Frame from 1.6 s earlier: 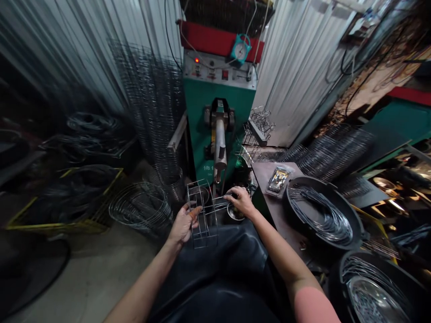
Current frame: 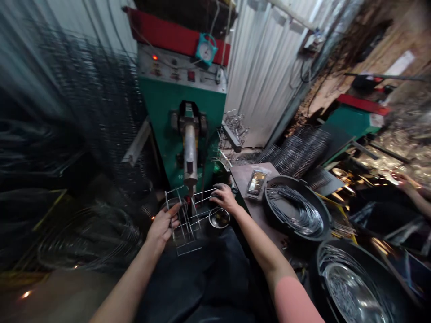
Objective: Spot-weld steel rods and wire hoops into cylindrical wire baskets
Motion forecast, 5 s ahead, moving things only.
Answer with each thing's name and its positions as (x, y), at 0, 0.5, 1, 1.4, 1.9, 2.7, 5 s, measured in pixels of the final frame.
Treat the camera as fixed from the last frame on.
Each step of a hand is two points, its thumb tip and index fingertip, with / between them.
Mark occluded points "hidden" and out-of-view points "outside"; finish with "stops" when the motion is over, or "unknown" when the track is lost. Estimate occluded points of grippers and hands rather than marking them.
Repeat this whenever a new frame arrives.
wire basket with hoop handles: (187, 220) (189, 220) (185, 216) (185, 212) (185, 211) (186, 212) (184, 301)
left hand: (184, 206)/(176, 207) (186, 207)/(178, 208) (183, 203)/(177, 204) (182, 202)/(176, 203) (182, 197)/(173, 198) (182, 195)/(174, 197) (175, 222)/(175, 213)
right hand: (209, 200)/(212, 197) (207, 204)/(213, 202) (204, 199)/(210, 199) (204, 195)/(211, 197) (204, 190)/(209, 192) (203, 190)/(209, 192) (201, 208)/(200, 204)

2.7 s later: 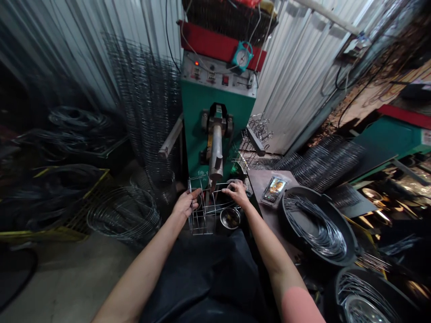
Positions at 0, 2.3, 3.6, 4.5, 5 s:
wire basket with hoop handles: (205, 206) (196, 288) (192, 300) (191, 302) (190, 295)
left hand: (204, 190)/(196, 191) (198, 214)/(198, 205) (199, 214)/(203, 207) stops
right hand: (222, 188)/(227, 191) (219, 204)/(218, 201) (217, 210)/(215, 208) stops

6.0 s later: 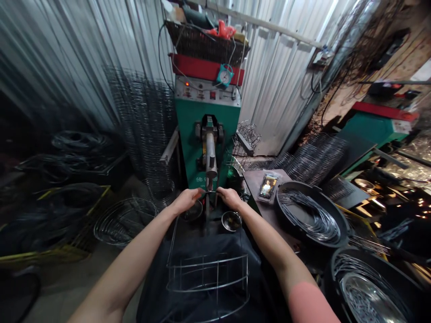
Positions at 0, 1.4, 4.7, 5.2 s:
right hand: (217, 194)/(215, 194) (216, 193)/(219, 196) (348, 297)/(350, 300) (366, 304)/(366, 308)

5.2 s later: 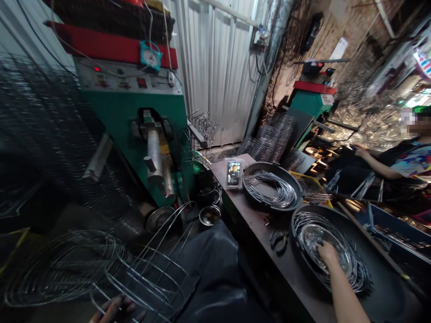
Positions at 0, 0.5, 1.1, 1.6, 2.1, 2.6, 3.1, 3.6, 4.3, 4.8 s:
wire basket with hoop handles: hidden (153, 267) (148, 245) (149, 241) (145, 237) (146, 237) (145, 238) (143, 231) (147, 234) (146, 234)
short steel rod: hidden hidden hidden (184, 207) (182, 205) (179, 203) (175, 202) (170, 196) (172, 192) (172, 192)
right hand: (318, 242)/(317, 245) (216, 234)/(217, 235) (216, 233)/(218, 234) (180, 205)/(184, 212) (179, 204)/(181, 211) (176, 201)/(178, 209) (173, 201)/(175, 207) (169, 195)/(172, 200) (173, 194)/(173, 192) (172, 194)/(173, 193)

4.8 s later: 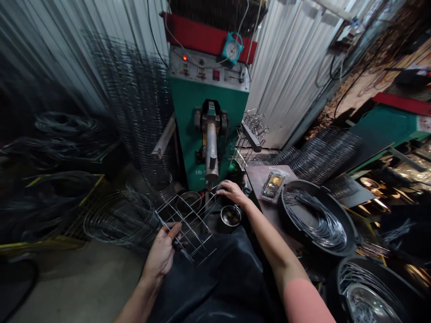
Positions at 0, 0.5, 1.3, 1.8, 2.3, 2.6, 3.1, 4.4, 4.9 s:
wire basket with hoop handles: (188, 226) (184, 222) (190, 233) (206, 257) (211, 251) (210, 245) (210, 242) (191, 245) (189, 247)
left hand: (184, 225)/(178, 225) (180, 220)/(174, 221) (182, 234)/(177, 231) (188, 291)/(178, 256) (202, 288)/(200, 261) (202, 281)/(196, 257) (205, 282)/(211, 272) (182, 261)/(174, 252) (176, 271)/(168, 259)
right hand: (215, 192)/(216, 191) (213, 190)/(214, 189) (229, 250)/(223, 241) (226, 256)/(219, 261) (246, 246)/(237, 239) (340, 271)/(339, 266) (353, 311)/(350, 307) unknown

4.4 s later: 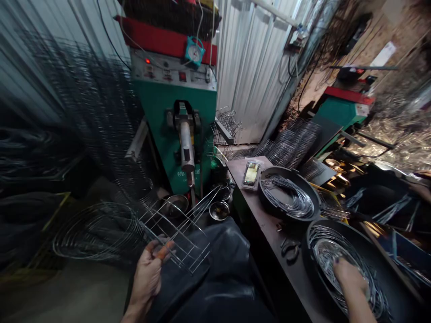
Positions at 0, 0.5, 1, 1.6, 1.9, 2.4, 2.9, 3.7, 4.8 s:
wire basket with hoop handles: (178, 231) (176, 234) (175, 231) (175, 230) (175, 230) (175, 228) (173, 224) (173, 220) (175, 216)
short steel rod: hidden (212, 199) (206, 195) (201, 196) (201, 196) (200, 194) (196, 190) (201, 180) hidden
left hand: (171, 245)/(162, 241) (166, 257)/(157, 249) (169, 248)/(161, 243) (166, 249)/(159, 244) (167, 245)/(161, 242) (168, 245)/(160, 240) (165, 241)/(159, 235) (167, 230)/(159, 230) (163, 227)/(155, 226)

